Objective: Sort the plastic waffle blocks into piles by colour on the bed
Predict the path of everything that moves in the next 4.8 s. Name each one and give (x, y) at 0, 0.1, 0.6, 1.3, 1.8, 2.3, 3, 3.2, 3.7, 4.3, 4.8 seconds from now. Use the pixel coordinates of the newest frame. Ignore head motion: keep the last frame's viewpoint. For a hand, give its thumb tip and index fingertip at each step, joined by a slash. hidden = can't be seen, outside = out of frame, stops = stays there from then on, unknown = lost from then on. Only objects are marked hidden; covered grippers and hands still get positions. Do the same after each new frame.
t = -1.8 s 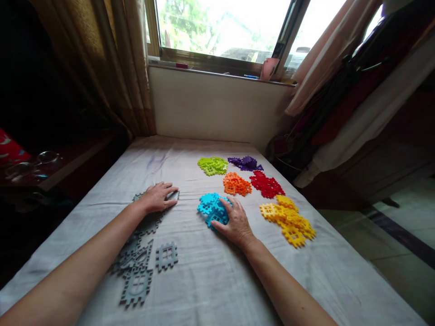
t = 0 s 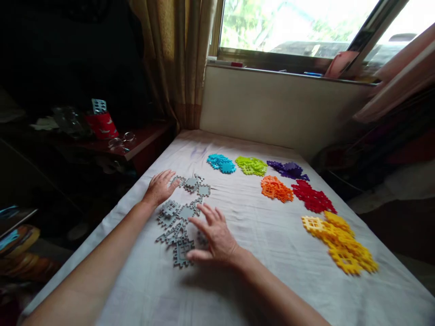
grey square window block: (203, 239) (205, 234) (217, 211) (245, 225) (244, 188) (245, 188) hidden hidden hidden hidden hidden
small grey waffle block: hidden hidden hidden (230, 204) (230, 204) (232, 203) (246, 188) (245, 189) (247, 186) hidden hidden
grey solid square block: (204, 190) (204, 190) (204, 190) (204, 190) (204, 190) (204, 190) (204, 190) (204, 190) (239, 180) (249, 183) (249, 185)
left hand: (178, 179)/(176, 173) (175, 180)/(174, 174) (206, 182)/(203, 178) (216, 192)/(213, 190) (157, 173)/(172, 171) (164, 172)/(174, 169) (166, 173)/(175, 170) stops
right hand: (186, 256)/(188, 218) (168, 285)/(166, 236) (213, 216)/(211, 205) (247, 231)/(246, 216) (243, 192)/(245, 188) (238, 205)/(235, 201) (253, 192)/(254, 194) (252, 193)/(253, 195) (232, 199)/(226, 193) (245, 187)/(241, 187) (254, 186)/(250, 183)

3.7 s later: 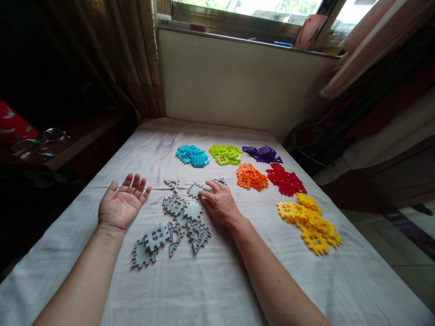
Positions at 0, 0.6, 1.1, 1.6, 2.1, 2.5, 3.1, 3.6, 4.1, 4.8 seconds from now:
grey solid square block: (195, 191) (215, 186) (219, 184) (219, 184) (219, 184) hidden hidden hidden hidden hidden
grey solid square block: (193, 210) (193, 210) (193, 210) (192, 210) (203, 192) (214, 185) (216, 184) (216, 184) (216, 184) hidden
grey solid square block: hidden hidden hidden hidden (189, 211) (189, 211) (189, 211) (188, 208) (206, 189) (208, 191)
right hand: (205, 200)/(199, 193) (217, 184)/(214, 184) (228, 181)/(224, 178) (195, 217)/(196, 209) (208, 193)/(207, 189) (218, 186)/(217, 180) (207, 195)/(204, 191) (194, 216)/(194, 207) (214, 189)/(215, 197) (191, 203)/(191, 198)

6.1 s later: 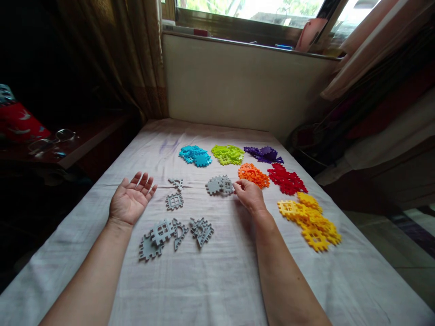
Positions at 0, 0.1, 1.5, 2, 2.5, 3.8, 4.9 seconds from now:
grey triangle block: (200, 232) (200, 232) (223, 192) (219, 198) stops
grey square frame block: (205, 231) (205, 231) (205, 231) (184, 216) (218, 183) (220, 185) hidden
grey square window block: (162, 231) (162, 231) (162, 231) (162, 231) (162, 231) (163, 221) (221, 184)
right hand: (234, 184)/(232, 187) (228, 187)/(227, 190) (225, 190)/(223, 185) (186, 225)/(191, 210) (216, 188)/(224, 182) (160, 237)/(168, 223) (219, 185)/(222, 180)

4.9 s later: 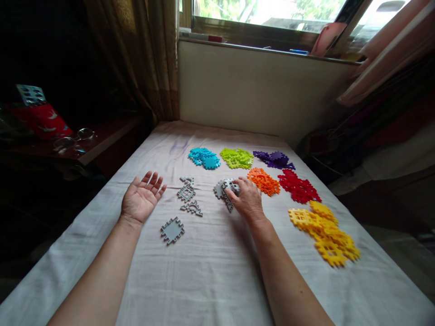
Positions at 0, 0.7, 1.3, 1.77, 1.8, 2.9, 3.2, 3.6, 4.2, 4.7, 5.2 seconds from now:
grey triangle block: (192, 208) (195, 205) (228, 188) (230, 188) (230, 188) (230, 188) hidden hidden hidden hidden hidden
small grey arched block: (187, 182) (187, 182) (187, 182) (182, 184) (183, 184) (251, 189) (246, 198) (243, 200) hidden hidden hidden
grey square lattice block: (186, 194) (186, 194) (186, 194) (182, 194) (183, 195) (194, 210) (194, 210) (195, 210) (217, 202) stops
grey solid square block: (172, 231) (172, 231) (172, 231) (172, 231) (172, 231) (172, 231) (172, 231) (172, 231) (172, 231) (176, 221) (242, 197)
right hand: (229, 188)/(231, 183) (200, 207)/(199, 204) (229, 186)/(231, 188) (174, 200)/(181, 185) (175, 201)/(181, 188) (248, 192)/(253, 187) (242, 197)/(249, 192) (190, 219)/(195, 207) (212, 206)/(216, 199) (181, 229)/(182, 223) (246, 202)/(248, 199)

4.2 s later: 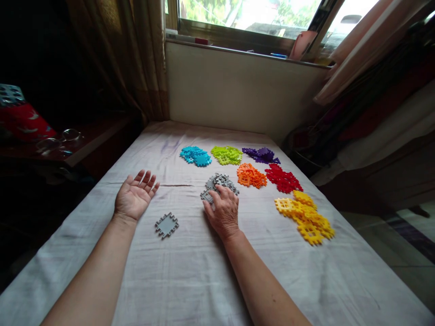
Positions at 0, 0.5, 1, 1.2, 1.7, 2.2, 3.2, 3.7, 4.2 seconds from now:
pile of purple waffle blocks: (260, 156) (260, 156) (260, 156) (260, 156) (260, 156) (260, 156) (260, 156) (257, 154) (231, 151)
pile of red waffle blocks: (283, 179) (283, 179) (283, 179) (283, 179) (283, 179) (283, 179) (272, 176) (242, 192) (242, 192)
pile of yellow waffle blocks: (306, 216) (306, 216) (306, 216) (306, 216) (301, 214) (281, 210) (208, 193) stops
grey solid square block: (167, 225) (170, 217) (231, 190) (233, 191) (171, 226) stops
right hand: (205, 200)/(208, 194) (175, 224)/(176, 218) (236, 195)/(238, 192) (235, 197)/(238, 195) (319, 192)/(313, 193) (285, 188)/(280, 189) (277, 168)/(278, 169) (263, 148)/(266, 145) (231, 150)/(232, 151)

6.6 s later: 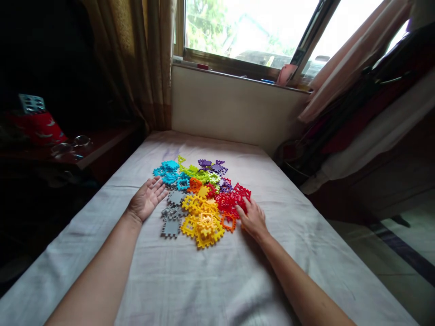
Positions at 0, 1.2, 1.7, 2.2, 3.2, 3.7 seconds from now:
pile of blue waffle blocks: (171, 174) (170, 167) (183, 164) (181, 181) (177, 185) (174, 177)
pile of lime green waffle blocks: (201, 175) (201, 175) (202, 158) (197, 156) (190, 173) (191, 179)
pile of purple waffle blocks: (219, 175) (217, 166) (216, 162) (216, 161) (204, 178) (208, 179)
pile of red waffle blocks: (233, 199) (221, 186) (210, 185) (200, 185) (202, 195) (202, 195)
pile of yellow waffle blocks: (203, 220) (199, 190) (200, 198) (206, 209) (209, 213) (209, 213)
left hand: (154, 180)/(158, 178) (179, 176)/(175, 163) (188, 170)/(181, 165) (192, 159)/(188, 160) (203, 162)/(199, 160) (189, 213)/(192, 191)
right hand: (235, 208)/(241, 199) (221, 168)/(223, 163) (210, 171)/(215, 167) (193, 166)/(196, 159) unknown

